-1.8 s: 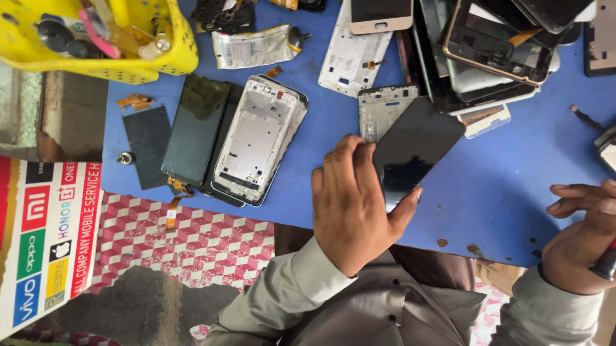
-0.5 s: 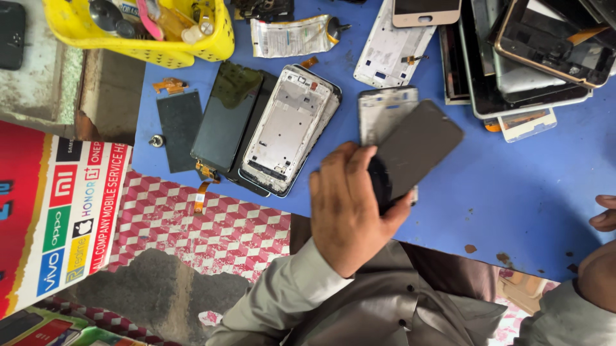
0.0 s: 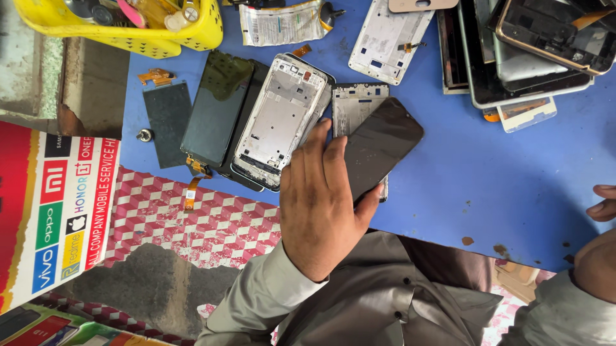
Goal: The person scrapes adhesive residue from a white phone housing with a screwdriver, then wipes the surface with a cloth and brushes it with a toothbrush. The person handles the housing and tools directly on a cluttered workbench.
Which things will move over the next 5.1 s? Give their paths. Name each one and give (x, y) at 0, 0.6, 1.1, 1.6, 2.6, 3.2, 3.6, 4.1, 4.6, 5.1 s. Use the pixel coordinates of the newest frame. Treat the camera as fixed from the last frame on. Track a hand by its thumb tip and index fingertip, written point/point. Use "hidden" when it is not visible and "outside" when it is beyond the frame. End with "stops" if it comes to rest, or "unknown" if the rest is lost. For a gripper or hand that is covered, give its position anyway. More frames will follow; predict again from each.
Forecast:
black-edged white phone housing: (324, 93) (336, 106) (349, 109) stops
black display panel with flex cable: (375, 147) (390, 166) (365, 174) (384, 160) (376, 140) stops
grey metal phone mid-plate: (361, 133) (383, 138) (371, 146) (368, 136) (371, 125) stops
small white phone frame with metal plate: (282, 119) (298, 117) (299, 115) (299, 115) (299, 115) (301, 114) (270, 96) (256, 93) (248, 102) (255, 100)
blue phone frame with silver back cover: (252, 181) (263, 171) hidden hidden hidden hidden hidden hidden hidden hidden
left hand: (379, 184)/(339, 136) (386, 204)/(355, 150) (356, 207)/(333, 156) (388, 197)/(344, 152) (386, 199)/(335, 141) (309, 149)/(264, 93) (282, 137)/(220, 96) (272, 129)/(218, 94) (265, 133)/(211, 96) (247, 122)/(222, 99)

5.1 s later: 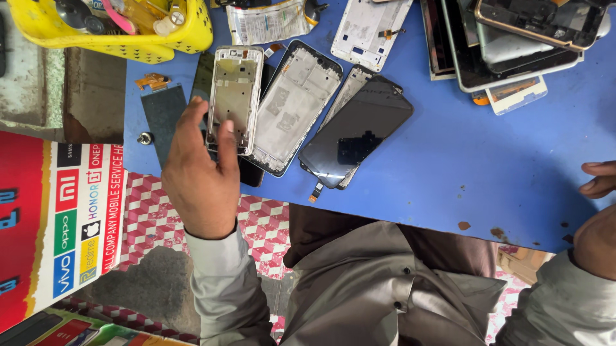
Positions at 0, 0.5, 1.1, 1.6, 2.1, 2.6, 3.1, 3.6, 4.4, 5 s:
black-edged white phone housing: (294, 108) (294, 108) (298, 105) (295, 109) outside (588, 172) outside outside outside hidden
left hand: (227, 121)/(201, 101) (246, 140)/(212, 115) (306, 151)/(267, 109) (301, 152)/(257, 100) (541, 192)/outside (598, 152)/(547, 74) (583, 71)/(544, 54) outside/(521, 2) (604, 182)/(547, 129) outside
right hand: outside/(589, 189) outside/(594, 184) outside outside outside outside outside outside outside outside

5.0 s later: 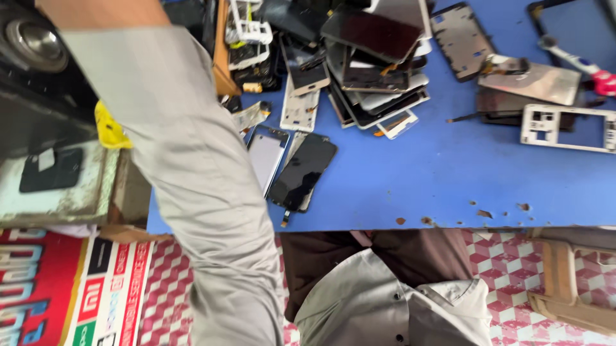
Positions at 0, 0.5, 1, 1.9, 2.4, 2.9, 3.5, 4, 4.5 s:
black-edged white phone housing: hidden hidden hidden (436, 53) outside (393, 9) (383, 12) (393, 17) (390, 9)
red and black screwdriver: (486, 69) (473, 129) (396, 163) (397, 145) (391, 95) (423, 88) (427, 76) (410, 88) outside
left hand: (180, 1)/outside (45, 78)/(63, 67) (181, 139)/(202, 121) (339, 38)/(350, 45) (316, 30)/(356, 8) (316, 28)/(371, 11) (307, 36)/(360, 13) (308, 43)/(364, 15) (286, 38)/(367, 10)
right hand: (427, 135)/(414, 117) (400, 167)/(395, 145) (373, 175)/(366, 158) (379, 159)/(369, 136) (375, 88)/(380, 77) (384, 74)/(392, 64) (399, 67)/(406, 66) (395, 66)/(402, 71) (452, 31)/outside

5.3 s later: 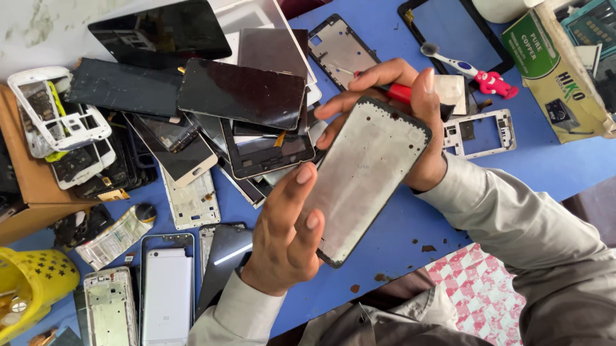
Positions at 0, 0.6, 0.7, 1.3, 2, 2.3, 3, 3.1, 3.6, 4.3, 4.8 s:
black-edged white phone housing: (364, 181) (369, 180) (361, 184) (293, 155) (291, 155) (283, 148) (299, 144) (311, 160) (316, 157) (296, 157) (298, 150)
red and black screwdriver: (397, 92) (384, 95) (382, 95) (418, 132) (414, 124) (412, 117) (400, 109) (401, 106) (384, 110) (368, 103) (371, 103)
left hand: (312, 199)/(321, 207) (339, 215)/(320, 190) (348, 221)/(327, 175) (223, 196)/(258, 152) (224, 190)/(259, 143) (207, 186)/(243, 138) (268, 204)/(271, 152) (286, 209)/(286, 160) (305, 222)/(298, 165) (193, 219)/(272, 128) (212, 216)/(280, 137)
right hand: (439, 76)/(364, 96) (455, 79)/(364, 104) (448, 90)/(364, 105) (360, 147)/(372, 136) (367, 154)/(382, 115) (400, 176)/(400, 97) (370, 117)/(359, 118) (372, 116)/(361, 112) (361, 117)/(351, 106) (344, 108)/(337, 99) (345, 107)/(339, 94)

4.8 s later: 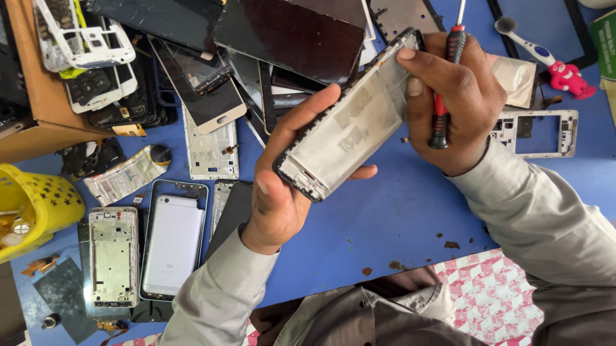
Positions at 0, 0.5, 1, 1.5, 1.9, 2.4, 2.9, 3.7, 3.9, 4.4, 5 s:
black-edged white phone housing: (350, 115) (335, 104) (334, 99) (332, 94) (336, 97) (327, 109) (335, 106) (348, 104) (355, 106) (348, 106) (349, 101)
red and black screwdriver: (449, 72) (467, 100) (392, 179) (381, 176) (381, 179) (368, 179) (386, 157) (387, 188) (406, 176) (396, 181) (386, 189)
left hand: (248, 177)/(328, 96) (258, 135)/(300, 99) (274, 147)/(310, 118) (280, 142)/(306, 109) (284, 142)/(307, 112) (282, 142)/(310, 120) (292, 144)/(323, 127) (298, 146)/(327, 118) (303, 148)/(327, 125) (298, 144)/(322, 125) (300, 140)/(322, 118)
right hand: (412, 72)/(413, 53) (437, 140)/(467, 57) (362, 174)/(355, 156) (360, 168)/(349, 139) (359, 160)/(348, 132) (357, 167)/(348, 139) (372, 158)/(368, 125) (372, 166)/(365, 145) (376, 166)/(367, 141) (377, 162)/(361, 141) (371, 161)/(360, 140)

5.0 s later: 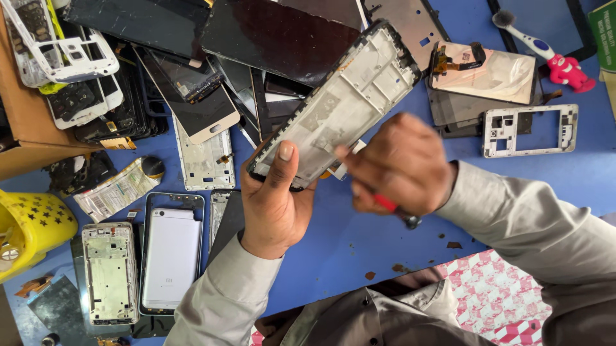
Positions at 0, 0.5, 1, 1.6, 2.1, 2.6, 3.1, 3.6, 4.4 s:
black-edged white phone housing: (335, 106) (330, 106) (304, 122) (325, 114) (333, 109) (327, 105) (326, 105) (325, 107) (320, 110)
red and black screwdriver: (375, 194) (385, 181) (383, 186) (368, 200) (371, 199) (383, 185) (381, 187) (382, 189) (369, 196)
left hand: (285, 148)/(309, 123) (279, 158)/(297, 122) (280, 164)/(290, 98) (271, 162)/(309, 120) (277, 156)/(315, 121) (287, 153)/(312, 119) (287, 154)/(311, 124) (286, 153)/(307, 118) (281, 150)/(311, 116)
right hand: (360, 166)/(347, 146) (361, 166)/(350, 142) (369, 173)/(359, 150) (354, 171)/(337, 151) (362, 172)/(345, 151) (362, 166)/(346, 147) (362, 168)/(346, 149) (362, 168)/(347, 149) (364, 167)/(352, 152)

